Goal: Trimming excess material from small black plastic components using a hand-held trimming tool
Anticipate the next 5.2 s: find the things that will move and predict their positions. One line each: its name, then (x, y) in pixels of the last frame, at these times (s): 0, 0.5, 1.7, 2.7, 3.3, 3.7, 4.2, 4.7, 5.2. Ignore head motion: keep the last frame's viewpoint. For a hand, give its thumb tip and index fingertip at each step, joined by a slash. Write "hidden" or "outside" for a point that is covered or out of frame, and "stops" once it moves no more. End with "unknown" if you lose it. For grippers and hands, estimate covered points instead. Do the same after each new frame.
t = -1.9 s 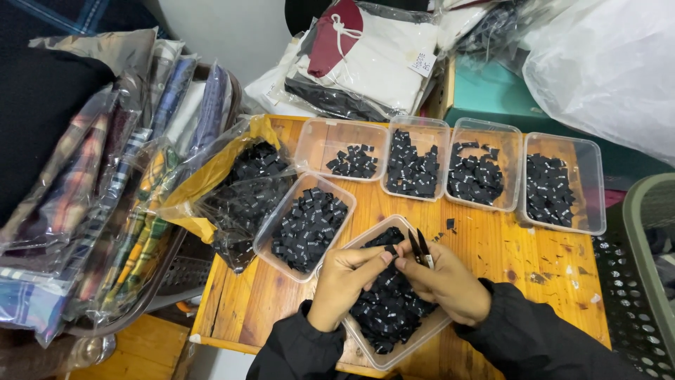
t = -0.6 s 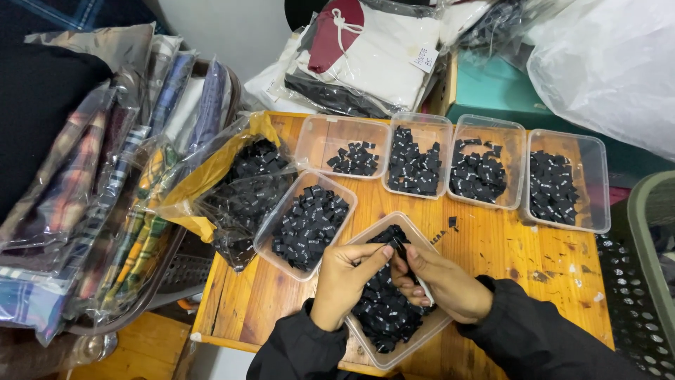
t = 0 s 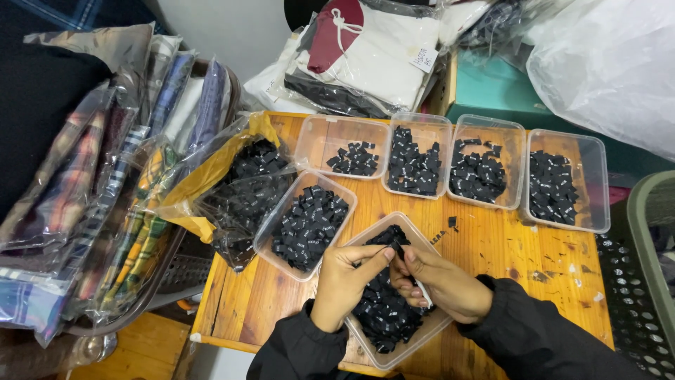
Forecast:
thread snips with black blades: (411, 271) (426, 240) (342, 205) (414, 253) (417, 244) (398, 259) stops
left hand: (392, 254)/(396, 244) (383, 251)/(394, 257) (379, 272)/(404, 259) (384, 276)/(394, 226) (377, 253)/(380, 248) (376, 254)/(385, 255) (378, 257)/(387, 257) stops
right hand: (402, 250)/(406, 273) (416, 239)/(404, 245) (319, 217)/(319, 216) (386, 261)/(380, 257) (415, 225)/(394, 252) (393, 247)/(393, 272) (390, 247)/(398, 274) stops

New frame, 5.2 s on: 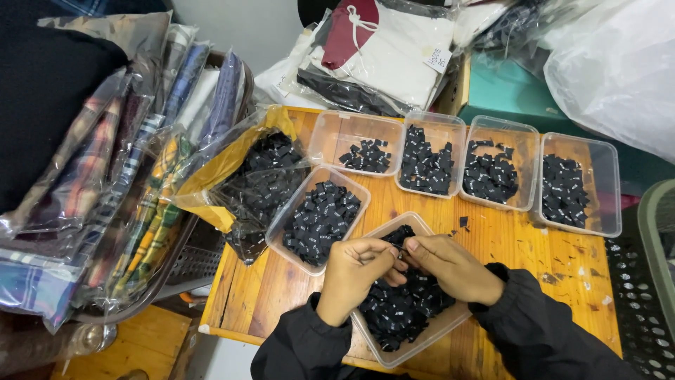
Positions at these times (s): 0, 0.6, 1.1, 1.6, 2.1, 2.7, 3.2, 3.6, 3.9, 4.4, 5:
thread snips with black blades: (411, 254) (413, 255) (413, 253) (433, 245) (435, 235) (419, 241) (431, 233) (434, 230) (430, 233) (436, 228) (457, 217)
small black size label: (399, 252) (400, 253) (401, 250) (405, 247) (402, 249) (399, 236) (406, 247) hidden hidden hidden hidden
left hand: (396, 254)/(403, 254) (397, 254)/(403, 256) (396, 250)/(403, 247) (401, 249)/(409, 239) (401, 256)/(406, 253) (392, 242)/(397, 238) (399, 247)/(408, 248) (405, 268)/(411, 267) (408, 299)/(400, 289) (402, 282)/(402, 284) (398, 274)/(409, 275)
right hand: (407, 243)/(416, 270) (408, 242)/(422, 270) (409, 241)/(418, 268) (399, 254)/(392, 255) (410, 238)/(409, 246) (417, 229)/(410, 257) (410, 236)/(411, 248) (414, 229)/(415, 241) (410, 233)/(411, 243) (415, 230)/(418, 236) (439, 229)/(444, 225)

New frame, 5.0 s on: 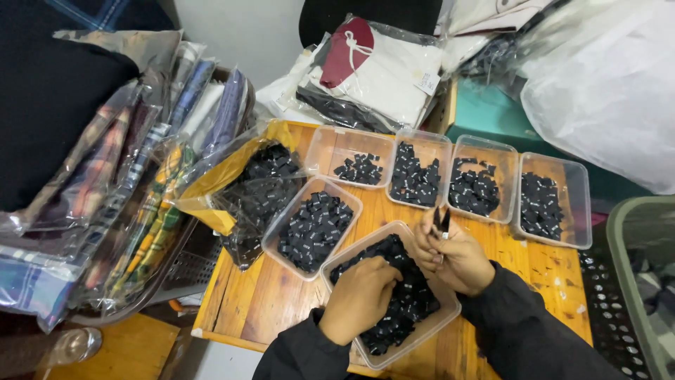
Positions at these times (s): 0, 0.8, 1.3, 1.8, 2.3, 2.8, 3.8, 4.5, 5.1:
thread snips with black blades: (441, 225) (441, 239) (433, 241) (515, 185) (459, 222) (432, 243) (426, 248) (423, 253) (416, 258)
small black size label: hidden (408, 254) (403, 254) (481, 181) hidden hidden hidden hidden hidden
small black size label: hidden hidden hidden hidden hidden hidden hidden (377, 257) (392, 266)
left hand: (388, 279)/(399, 281) (395, 281)/(399, 279) (403, 285)/(396, 286) (394, 281)/(400, 277) (387, 252)/(395, 246) (393, 259)/(405, 251) (400, 292)/(407, 281) (373, 260)/(374, 252) (394, 272)/(390, 259)
right hand: (425, 236)/(429, 232) (412, 250)/(406, 254) (403, 251)/(402, 254) (486, 179)/(486, 182) (430, 225)/(423, 225) (405, 247)/(402, 251) (402, 250)/(398, 252) (397, 265)/(394, 264) (398, 263)/(390, 268)

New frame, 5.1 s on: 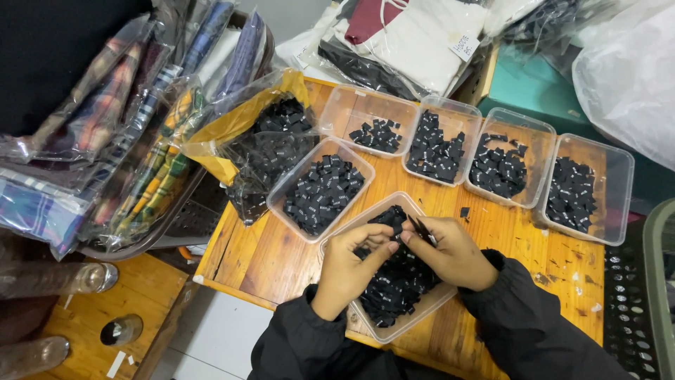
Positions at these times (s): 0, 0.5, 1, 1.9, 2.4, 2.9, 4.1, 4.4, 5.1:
thread snips with black blades: (424, 233) (430, 226) (425, 233) (427, 229) (422, 233) (406, 240) stops
small black size label: (397, 239) (383, 238) (397, 233) (396, 239) (390, 234) (392, 233) (392, 239) stops
left hand: (398, 245)/(395, 231) (378, 231)/(391, 230) (400, 228)/(399, 227) (397, 242)/(396, 236) (388, 231)/(388, 227) (391, 230)/(389, 223) (390, 234)/(392, 233) stops
right hand: (403, 236)/(394, 240) (405, 234)/(402, 235) (400, 240)/(399, 241) (395, 234)/(390, 235) (428, 212)/(403, 239) (404, 222)/(411, 264) stops

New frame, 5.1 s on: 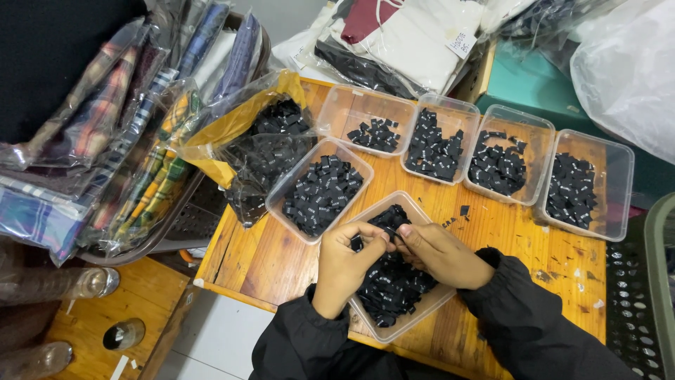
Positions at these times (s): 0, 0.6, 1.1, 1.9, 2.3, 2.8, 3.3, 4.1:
thread snips with black blades: (402, 240) (402, 239) (403, 240) (422, 229) (430, 216) (419, 232) (410, 239) (402, 240)
right hand: (399, 222)/(416, 264) (400, 224)/(416, 264) (398, 224)/(416, 263) (393, 239)/(391, 231) (407, 216)/(412, 226) (390, 241)/(394, 244) (407, 220)/(401, 257) (400, 230)/(407, 259)

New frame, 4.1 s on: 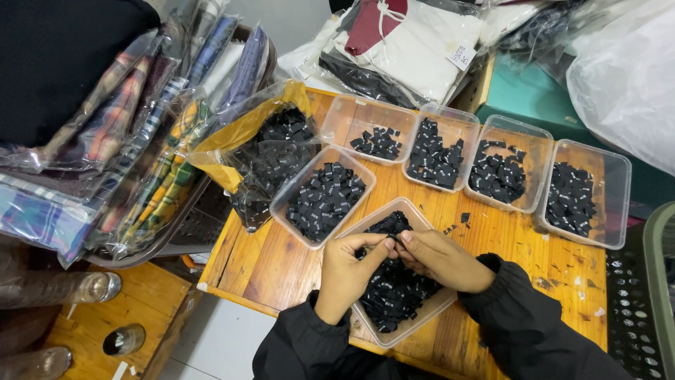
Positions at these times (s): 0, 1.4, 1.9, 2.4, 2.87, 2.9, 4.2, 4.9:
thread snips with black blades: (403, 245) (401, 244) (414, 228) (427, 226) (430, 220) (429, 220) (408, 143) (430, 261)
left hand: (393, 242)/(397, 242) (393, 242)/(400, 245) (388, 238)/(401, 245) (390, 241)/(403, 248) (388, 256)/(403, 265) (385, 257)/(403, 267) (345, 210)/(388, 212) (383, 230)/(398, 222)
right hand: (401, 234)/(408, 264) (401, 236)/(406, 265) (415, 216)/(400, 238) (400, 231)/(402, 238) (408, 224)/(411, 228) (408, 225)/(411, 227) (389, 145)/(381, 139) (413, 233)/(409, 222)

